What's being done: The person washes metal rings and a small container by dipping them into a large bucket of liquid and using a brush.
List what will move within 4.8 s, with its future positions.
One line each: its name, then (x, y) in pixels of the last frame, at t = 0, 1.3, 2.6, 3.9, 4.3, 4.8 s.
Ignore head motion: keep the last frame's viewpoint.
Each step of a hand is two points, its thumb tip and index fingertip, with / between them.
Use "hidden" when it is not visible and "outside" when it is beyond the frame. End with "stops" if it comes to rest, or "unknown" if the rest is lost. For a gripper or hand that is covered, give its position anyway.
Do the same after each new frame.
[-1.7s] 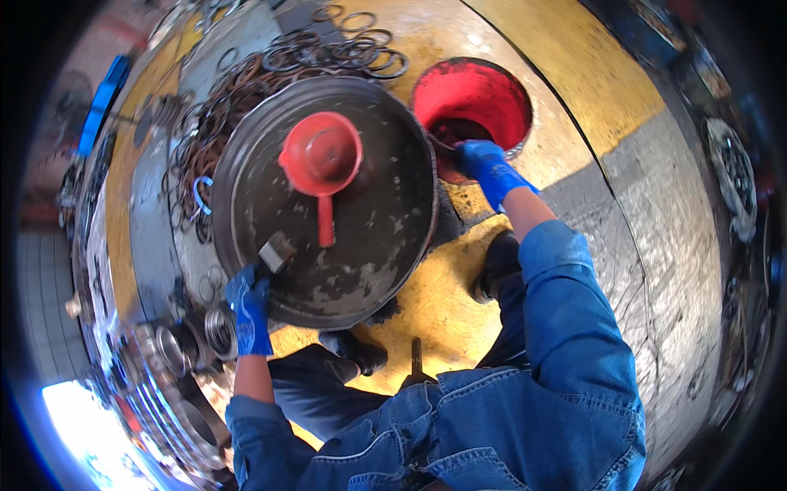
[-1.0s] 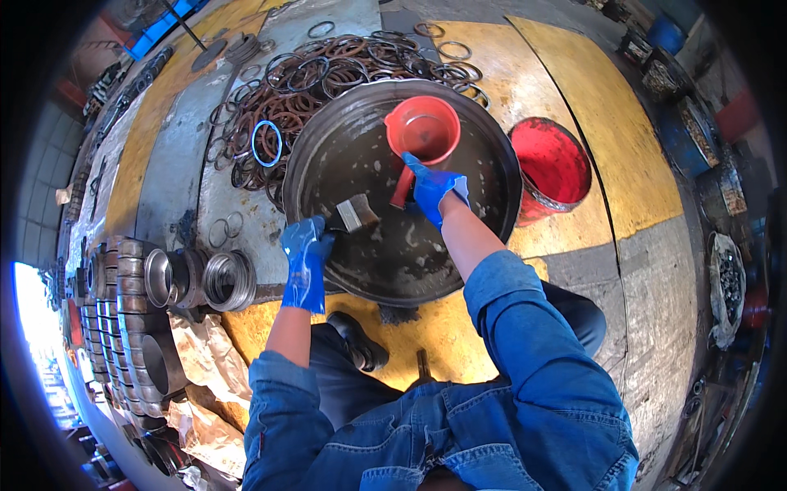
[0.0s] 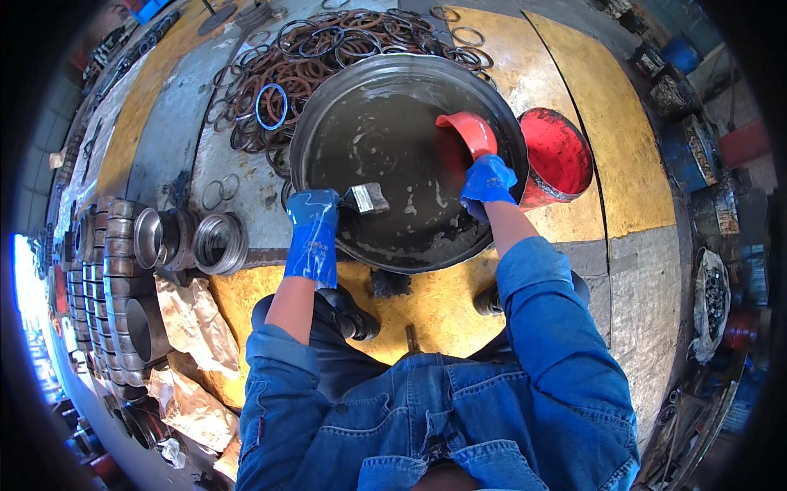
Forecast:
red plastic scoop with handle: (469, 137) (458, 130) (568, 153) (467, 135) (437, 149) (450, 133)
paintbrush with dark handle: (364, 198) (357, 195) (346, 203) (363, 196) stops
right hand: (469, 190)/(481, 172) (465, 149)/(454, 160) (567, 163)/(564, 166) (478, 175)/(487, 166) (443, 168)/(438, 176) (461, 155)/(452, 162)

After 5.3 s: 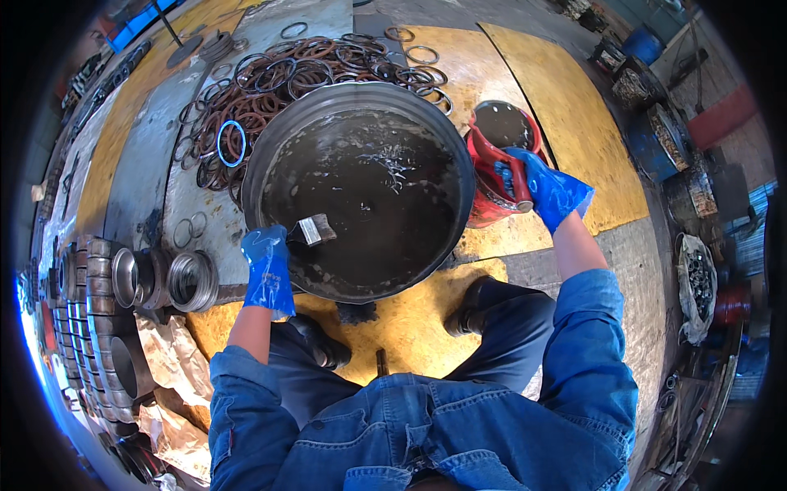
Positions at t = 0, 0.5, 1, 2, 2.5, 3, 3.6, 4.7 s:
red plastic scoop with handle: (504, 137) (532, 170) (548, 136) (413, 168) (386, 163) (473, 124) (537, 168) (425, 163)
right hand: (514, 151)/(505, 153) (532, 179)/(529, 180) (555, 172)/(565, 167) (412, 196)/(415, 199) (397, 182)/(388, 189) (486, 144)/(471, 147) (534, 179)/(533, 179) (431, 196)/(440, 189)

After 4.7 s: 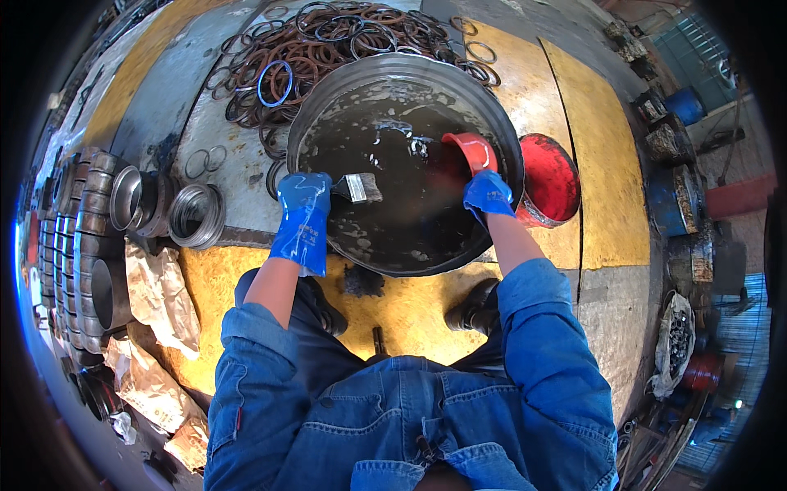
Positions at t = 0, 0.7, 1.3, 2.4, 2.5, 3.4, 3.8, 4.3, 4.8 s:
red plastic scoop with handle: (471, 155) (429, 156) (529, 136) (591, 156) (569, 140) (429, 160) (438, 145) (546, 143) (566, 187)
right hand: (469, 188)/(478, 184) (438, 178)/(428, 181) (535, 157)/(518, 158) (579, 182)/(581, 186) (568, 162)/(559, 169) (433, 178)/(427, 184) (448, 166)/(434, 169) (549, 160)/(536, 160) (561, 199)/(558, 199)

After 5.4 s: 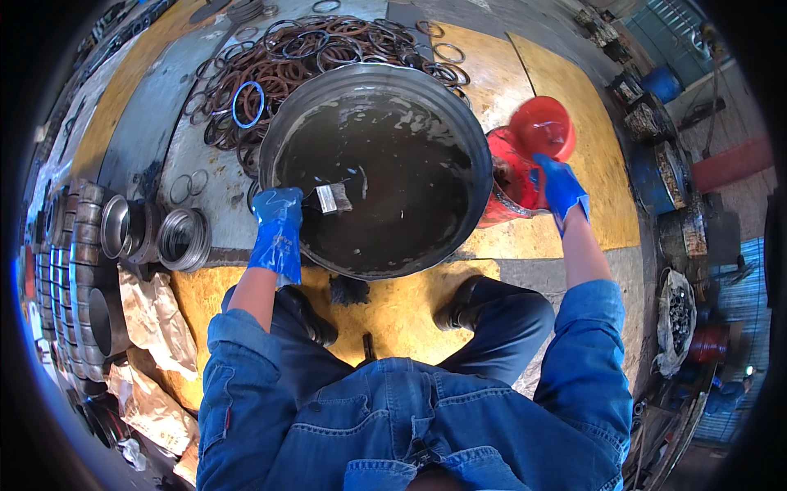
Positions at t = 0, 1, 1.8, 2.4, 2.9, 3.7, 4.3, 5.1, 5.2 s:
red plastic scoop with handle: (541, 130) (396, 168) (505, 128) (536, 178) (562, 152) (426, 163) (386, 158) (532, 164) (532, 170)
right hand: (537, 157)/(531, 162) (399, 188)/(391, 193) (512, 148)/(494, 157) (534, 187)/(529, 188) (561, 175)/(568, 179) (418, 193)/(426, 194) (393, 178)/(383, 180) (538, 175)/(529, 174) (540, 181)/(533, 179)

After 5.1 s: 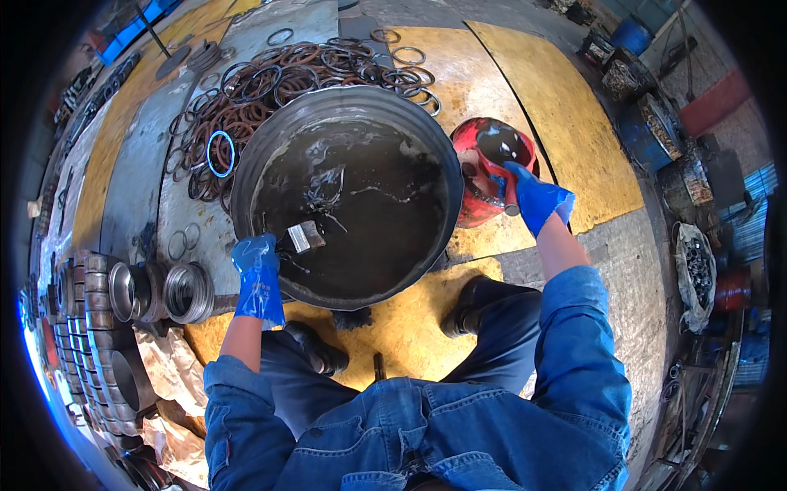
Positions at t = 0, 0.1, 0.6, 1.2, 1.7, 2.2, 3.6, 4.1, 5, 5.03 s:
red plastic scoop with handle: (505, 152) (507, 159) (534, 149) (421, 143) (394, 176) (352, 178) (536, 153) (443, 122) (351, 196) (351, 194)
right hand: (513, 162)/(505, 163) (517, 169)/(510, 167) (542, 182)/(552, 181) (431, 170)/(447, 167) (391, 209)/(398, 212) (359, 197)/(353, 202) (531, 184)/(542, 179) (456, 152)/(455, 160) (361, 210)/(356, 216) (361, 209)/(355, 215)

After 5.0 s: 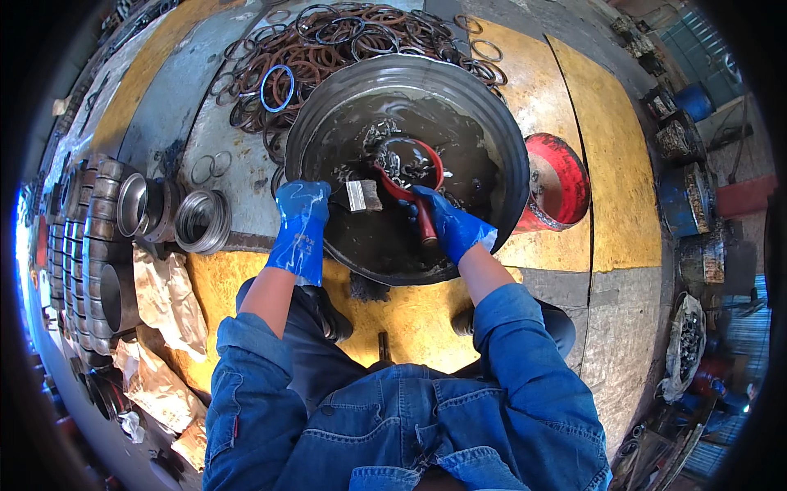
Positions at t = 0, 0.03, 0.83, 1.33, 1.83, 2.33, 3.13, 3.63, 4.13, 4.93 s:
red plastic scoop with handle: (409, 169) (409, 168) (569, 162) (581, 185) (579, 133) (476, 160) (418, 143) (564, 146) (580, 191) (498, 135)
right hand: (417, 187)/(407, 191) (417, 186)/(407, 189) (567, 173)/(555, 175) (575, 200)/(574, 205) (576, 167)/(574, 176) (468, 201)/(480, 197) (427, 167)/(415, 168) (566, 161)/(552, 164) (576, 199)/(570, 200) (507, 164)/(511, 166)

